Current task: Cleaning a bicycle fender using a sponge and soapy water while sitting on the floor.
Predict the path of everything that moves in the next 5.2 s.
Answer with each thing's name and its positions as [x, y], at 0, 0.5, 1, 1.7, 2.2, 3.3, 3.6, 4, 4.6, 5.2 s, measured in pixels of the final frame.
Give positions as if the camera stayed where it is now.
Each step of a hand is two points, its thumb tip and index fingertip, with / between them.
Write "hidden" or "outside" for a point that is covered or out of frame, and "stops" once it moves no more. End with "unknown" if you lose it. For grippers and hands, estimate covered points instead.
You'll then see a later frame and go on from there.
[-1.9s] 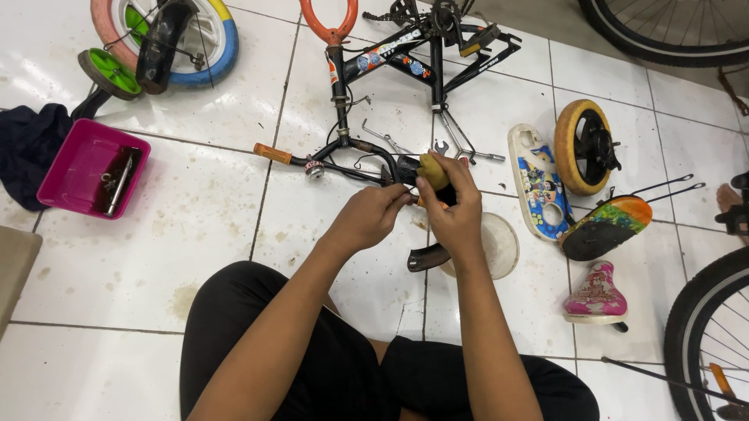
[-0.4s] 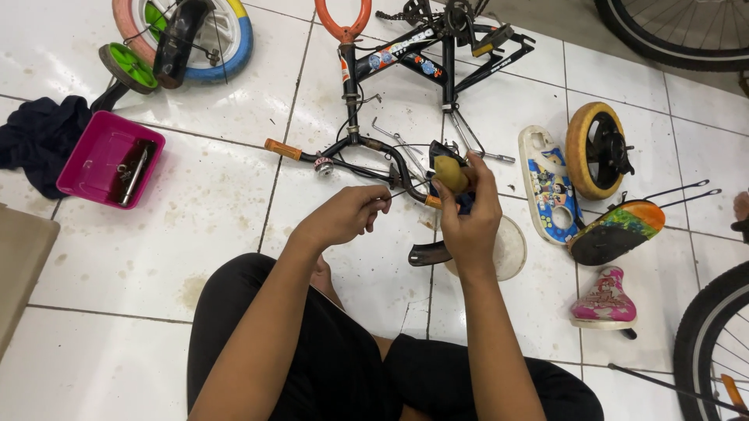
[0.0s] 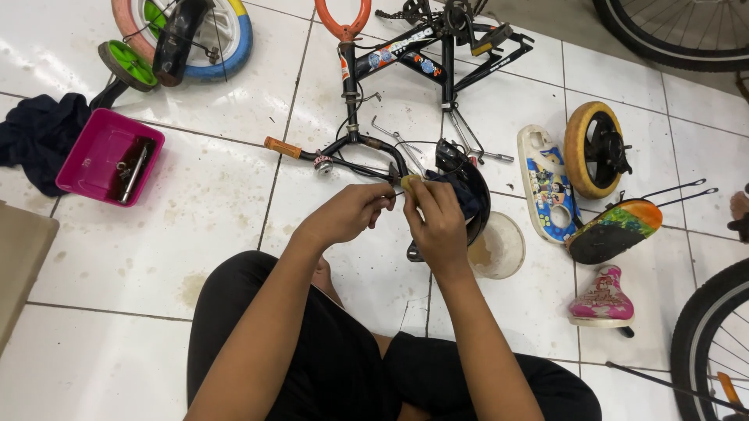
yellow-brown sponge: [412, 185] [417, 185] [435, 182] [417, 192] [408, 198] [424, 190] [401, 206] [408, 200] [407, 204] [386, 215]
left hand: [384, 200]/[389, 212] [388, 200]/[393, 209] [389, 201]/[398, 209] [396, 204]/[404, 214] [394, 205]/[402, 214] [392, 216]/[396, 223] [390, 219]/[406, 214] [384, 220]/[405, 201] [385, 225]/[412, 196] [383, 226]/[411, 199]
right hand: [407, 189]/[408, 180] [417, 193]/[417, 183] [433, 185]/[437, 177] [414, 198]/[413, 189] [407, 202]/[405, 194] [424, 195]/[425, 186] [399, 214]/[395, 205] [410, 209]/[407, 201] [410, 207]/[404, 198] [389, 223]/[382, 218]

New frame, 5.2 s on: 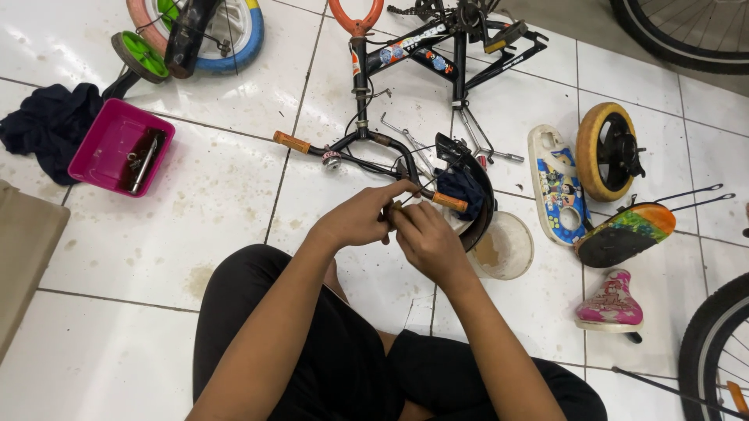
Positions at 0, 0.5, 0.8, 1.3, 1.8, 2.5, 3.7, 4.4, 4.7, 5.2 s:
black bicycle fender with wire stays: [485, 196] [488, 198] [488, 193] [490, 197] [491, 198] [486, 169] [492, 178] [490, 194] stops
yellow-brown sponge: [393, 212] [423, 193] [441, 184] [428, 190] [420, 200] [454, 181] [452, 181] [415, 197] [441, 184] [421, 189]
left hand: [391, 222]/[420, 196] [390, 223]/[417, 194] [391, 224]/[418, 197] [391, 222]/[421, 186] [392, 220]/[419, 185] [399, 211]/[417, 197] [402, 211]/[413, 208] [399, 212]/[408, 209] [399, 208]/[404, 209] [399, 204]/[408, 200]
right hand: [396, 220]/[389, 215] [431, 196]/[420, 186] [440, 184]/[438, 177] [427, 194]/[424, 187] [420, 206]/[415, 197] [455, 181]/[455, 171] [447, 179]/[448, 170] [414, 201]/[410, 193] [437, 182]/[438, 172] [417, 195]/[415, 185]

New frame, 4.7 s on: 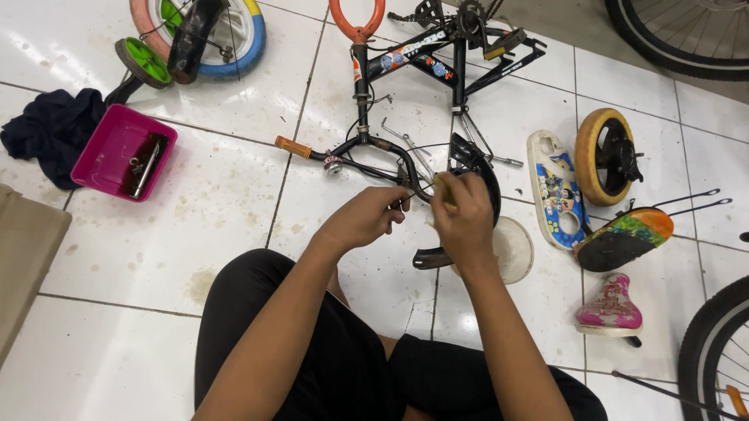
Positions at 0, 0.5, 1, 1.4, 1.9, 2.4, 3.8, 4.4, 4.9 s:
black bicycle fender with wire stays: [493, 193] [492, 197] [492, 201] [490, 197] [492, 200] [489, 199] [472, 198] [422, 172] [397, 175]
yellow-brown sponge: [442, 189] [422, 195] [412, 201] [428, 192] [417, 201] [417, 201] [422, 216] [409, 234] [417, 220]
left hand: [400, 214]/[405, 214] [401, 209]/[409, 206] [403, 217]/[408, 216] [403, 218]/[404, 216] [406, 220]/[408, 220] [408, 222]/[410, 221] [411, 174]/[412, 184] [415, 174]/[431, 182] [405, 175]/[415, 184]
right hand: [439, 188]/[440, 178] [419, 201]/[416, 191] [411, 207]/[408, 198] [425, 195]/[424, 186] [414, 209]/[409, 199] [415, 207]/[409, 198] [408, 215]/[407, 204] [394, 232]/[388, 225] [409, 222]/[405, 212]

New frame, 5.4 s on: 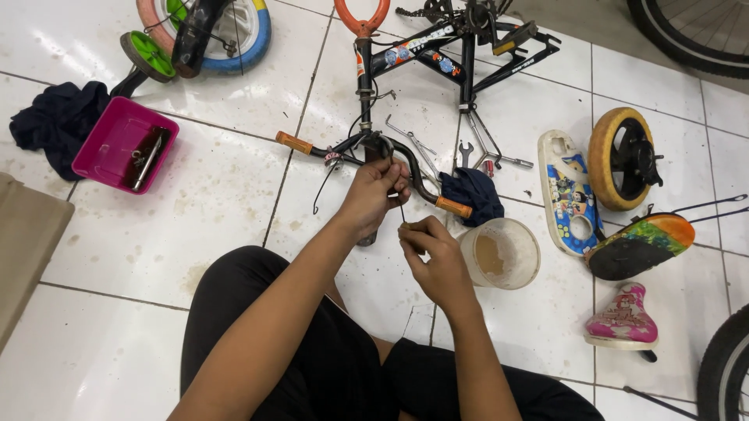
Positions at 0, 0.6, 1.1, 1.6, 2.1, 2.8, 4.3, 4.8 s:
black bicycle fender with wire stays: [377, 158] [412, 168] [393, 161] [407, 163] [415, 161] [417, 162] [411, 200] [391, 142]
yellow-brown sponge: [410, 235] [417, 230] [416, 228] [420, 231] [421, 234] [410, 240] [436, 222] [454, 223]
left hand: [399, 162]/[408, 175] [402, 161]/[410, 175] [404, 163]/[410, 176] [413, 168]/[417, 182] [418, 171]/[419, 186] [421, 177]/[420, 193] [423, 189]/[422, 167] [411, 187]/[408, 176]
right hand: [402, 241]/[397, 233] [402, 232]/[404, 220] [407, 227]/[404, 219] [412, 231]/[407, 221] [411, 233]/[405, 224] [407, 242]/[400, 236] [425, 223]/[425, 213] [443, 222]/[444, 208]

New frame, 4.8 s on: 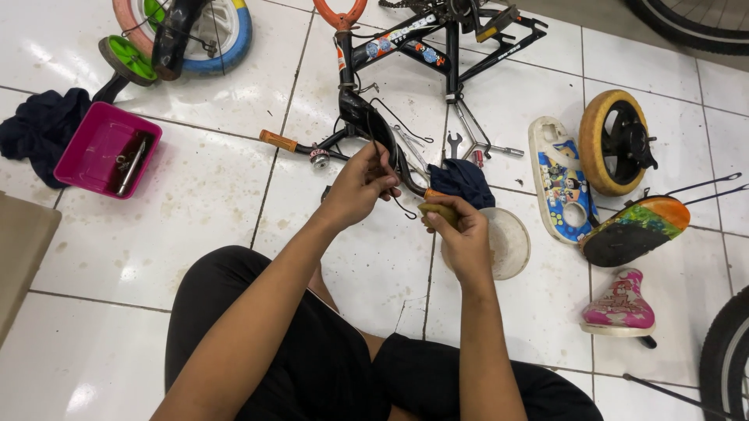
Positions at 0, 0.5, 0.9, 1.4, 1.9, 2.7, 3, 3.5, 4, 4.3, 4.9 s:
black bicycle fender with wire stays: [370, 134] [369, 131] [370, 135] [367, 131] [371, 134] [394, 137] [425, 172] [404, 169] [389, 176] [391, 192] [396, 207]
yellow-brown sponge: [438, 214] [438, 216] [427, 216] [438, 225] [434, 222] [450, 223] [433, 220] [431, 221] [429, 223] [428, 225] [439, 222]
left hand: [392, 179]/[388, 168] [392, 175]/[386, 166] [396, 179]/[390, 169] [395, 177]/[388, 167] [400, 182]/[392, 171] [397, 191]/[396, 187] [401, 219]/[403, 217] [370, 176]/[379, 176] [400, 160]/[392, 144] [381, 176]/[381, 150] [388, 196]/[390, 190]
right hand: [426, 213]/[427, 199] [423, 220]/[423, 206] [417, 228]/[411, 219] [427, 234]/[423, 223] [423, 232]/[419, 221] [440, 224]/[439, 210] [402, 217]/[435, 192] [410, 216]/[428, 202] [375, 229]/[400, 219] [399, 224]/[416, 210] [416, 229]/[429, 198]

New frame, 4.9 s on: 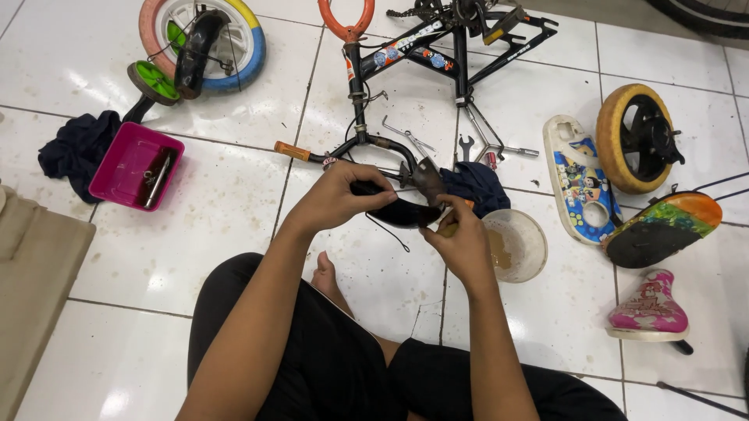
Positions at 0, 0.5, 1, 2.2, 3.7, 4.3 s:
black bicycle fender with wire stays: [404, 212] [388, 195] [402, 196] [427, 177] [439, 178] [431, 186]
yellow-brown sponge: [448, 226] [428, 203] [427, 205] [458, 202] [433, 216] [460, 205]
left hand: [394, 201]/[396, 195] [403, 211]/[407, 196] [405, 216]/[412, 206] [402, 217]/[410, 211] [397, 231]/[397, 232] [393, 229]/[390, 230]
right hand: [425, 233]/[437, 202] [418, 213]/[432, 194] [418, 208]/[419, 199] [454, 205]/[453, 201] [424, 211]/[424, 211] [456, 204]/[457, 202]

